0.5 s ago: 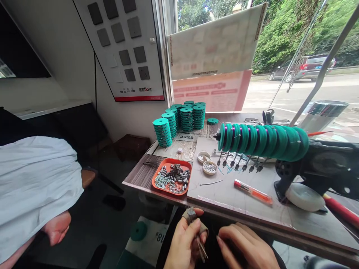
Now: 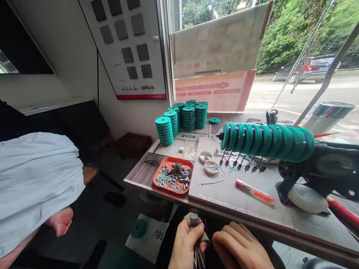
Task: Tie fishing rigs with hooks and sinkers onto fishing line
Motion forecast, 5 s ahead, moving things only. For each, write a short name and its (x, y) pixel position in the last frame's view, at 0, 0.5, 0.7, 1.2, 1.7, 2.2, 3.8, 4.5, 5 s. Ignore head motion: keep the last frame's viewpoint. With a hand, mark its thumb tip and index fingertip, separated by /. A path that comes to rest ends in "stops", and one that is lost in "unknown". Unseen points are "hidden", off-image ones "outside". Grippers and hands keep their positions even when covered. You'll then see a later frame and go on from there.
bundle of wires with light blue beads: (195, 220) (196, 222) (195, 220) (199, 226) (186, 219) (191, 217) (179, 206) (192, 219) (193, 227)
left hand: (204, 220)/(200, 225) (203, 221)/(201, 222) (201, 220)/(200, 222) (205, 225)/(204, 228) (197, 218)/(201, 228) (200, 214)/(197, 220) (186, 202)/(185, 206) (201, 220)/(199, 221) (203, 225)/(200, 225)
right hand: (216, 239)/(216, 249) (218, 234)/(217, 243) (218, 237)/(217, 246) (220, 232)/(216, 238) (215, 235)/(220, 253) (223, 235)/(218, 242) (223, 236)/(221, 244) (216, 236)/(215, 245) (224, 230)/(220, 235)

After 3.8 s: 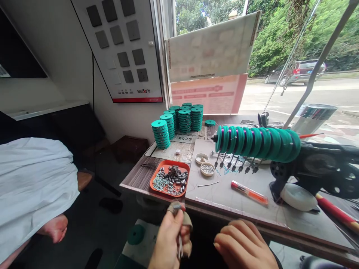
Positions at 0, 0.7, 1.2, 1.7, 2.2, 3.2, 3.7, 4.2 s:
bundle of wires with light blue beads: (177, 210) (189, 223) (191, 232) (181, 221) (184, 220) (194, 227) (195, 227) (197, 229)
left hand: (183, 206)/(182, 210) (199, 223)/(197, 225) (200, 228)/(198, 229) (188, 217)/(191, 227) (193, 216)/(192, 225) (198, 232)/(196, 236) (197, 231)/(195, 240) (195, 232)/(194, 227)
right hand: (221, 239)/(218, 247) (214, 240)/(213, 249) (221, 233)/(217, 239) (214, 242)/(216, 259) unknown

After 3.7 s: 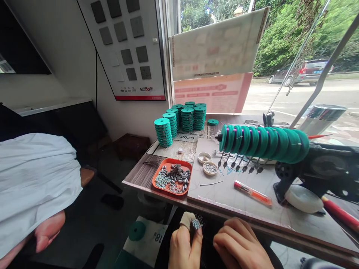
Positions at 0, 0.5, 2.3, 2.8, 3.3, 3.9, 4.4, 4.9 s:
bundle of wires with light blue beads: (196, 225) (198, 226) hidden hidden (182, 206) (190, 216) (196, 222) (192, 221)
small bunch of wires with black stoppers: (151, 163) (151, 163) (151, 163) (152, 159) (198, 209) (203, 221) (207, 224) (202, 226)
left hand: (198, 229)/(196, 237) (197, 229)/(195, 225) unknown
right hand: (217, 239)/(216, 248) (221, 234)/(219, 241) (221, 231)/(223, 242) unknown

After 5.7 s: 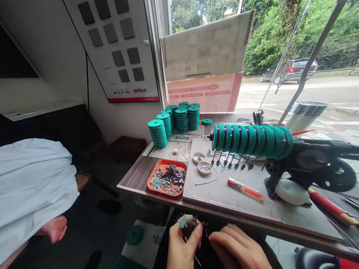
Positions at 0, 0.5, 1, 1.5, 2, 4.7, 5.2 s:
bundle of wires with light blue beads: (183, 224) (183, 226) (186, 232) (188, 229) (160, 201) (184, 213) (186, 215)
small bunch of wires with black stoppers: (191, 226) (191, 226) (194, 231) (197, 233) hidden hidden hidden
left hand: (201, 223)/(198, 224) (202, 223)/(198, 225) (205, 227)/(203, 231) (205, 237)/(201, 229) (180, 207)/(177, 199) (207, 221)/(202, 218) (207, 221)/(203, 218)
right hand: (215, 241)/(211, 245) (215, 241)/(211, 246) (219, 234)/(213, 237) (214, 245)/(215, 244) (224, 234)/(226, 248) unknown

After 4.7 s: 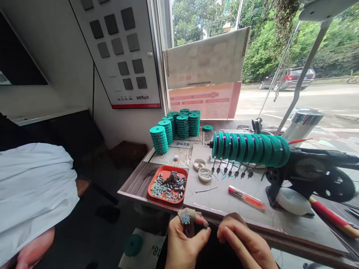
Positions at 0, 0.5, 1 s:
bundle of wires with light blue beads: (186, 220) (187, 222) (191, 230)

